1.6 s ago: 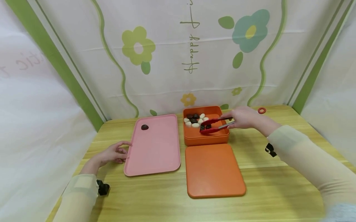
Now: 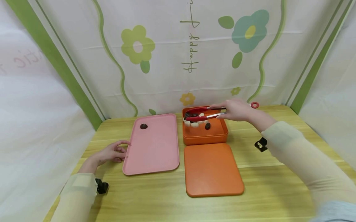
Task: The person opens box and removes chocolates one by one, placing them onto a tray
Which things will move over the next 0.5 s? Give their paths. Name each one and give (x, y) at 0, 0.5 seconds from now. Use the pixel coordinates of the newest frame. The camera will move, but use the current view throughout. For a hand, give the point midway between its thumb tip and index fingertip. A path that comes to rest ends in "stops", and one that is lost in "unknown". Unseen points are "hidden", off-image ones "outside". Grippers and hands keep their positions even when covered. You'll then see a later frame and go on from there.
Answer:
red kitchen tongs: (214, 112) (199, 113)
rectangular dark chocolate: (186, 116) (173, 115)
right hand: (214, 114) (199, 113)

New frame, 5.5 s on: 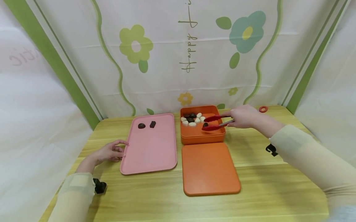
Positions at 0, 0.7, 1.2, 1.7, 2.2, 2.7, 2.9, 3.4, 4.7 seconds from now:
red kitchen tongs: (226, 120) (226, 121) (226, 122) (229, 120) (226, 113) (213, 109) (207, 108) (195, 110) (180, 116)
oval dark chocolate: (206, 125) (206, 125) (206, 126) (206, 123) (201, 115) (187, 111) (182, 111) (172, 112) (164, 121)
right hand: (225, 122) (225, 123) (226, 124) (228, 122) (226, 115) (213, 111) (207, 110) (195, 111) (179, 118)

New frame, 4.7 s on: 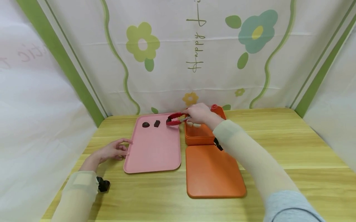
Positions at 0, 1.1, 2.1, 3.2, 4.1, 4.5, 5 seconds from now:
red kitchen tongs: (185, 117) (187, 114) (216, 116) (221, 122) (218, 124) (220, 122) (220, 115)
oval white chocolate: (197, 125) (197, 125) (197, 125) (197, 125) (197, 127) (197, 124) (194, 116)
right hand: (184, 118) (187, 116) (217, 118) (220, 125) (219, 126) (221, 124) (221, 118)

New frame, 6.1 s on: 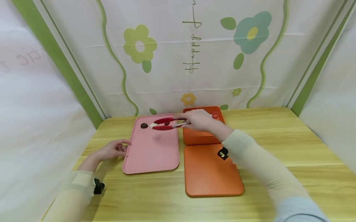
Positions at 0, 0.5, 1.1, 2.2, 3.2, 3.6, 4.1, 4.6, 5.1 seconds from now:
red kitchen tongs: (178, 122) (165, 129) (160, 131) (168, 125) (210, 120) (222, 121) (224, 120) (220, 120) (219, 121)
oval white chocolate: (154, 125) (144, 134) stops
right hand: (178, 124) (164, 132) (159, 133) (167, 127) (210, 123) (221, 124) (223, 122) (220, 122) (219, 123)

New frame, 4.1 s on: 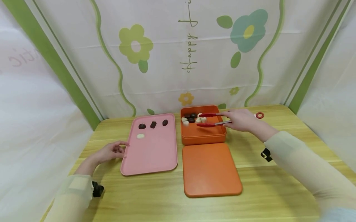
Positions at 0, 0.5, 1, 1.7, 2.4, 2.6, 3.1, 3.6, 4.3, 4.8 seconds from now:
red kitchen tongs: (221, 119) (218, 120) (217, 121) (218, 122) (221, 119) (221, 119) (214, 118) (200, 120) (186, 125) (178, 129)
teardrop white chocolate: (198, 120) (198, 120) (197, 122) (197, 124) (198, 121) (196, 120) (189, 118) (174, 121) (161, 128) (157, 133)
right hand: (221, 121) (218, 121) (217, 123) (217, 124) (220, 122) (221, 122) (215, 121) (201, 123) (185, 127) (177, 131)

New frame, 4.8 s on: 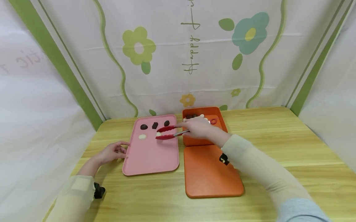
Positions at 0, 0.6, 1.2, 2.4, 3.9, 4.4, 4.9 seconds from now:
red kitchen tongs: (180, 129) (172, 130) (172, 130) (205, 118) (226, 120) stops
right hand: (178, 132) (172, 132) (172, 132) (205, 121) (226, 122) stops

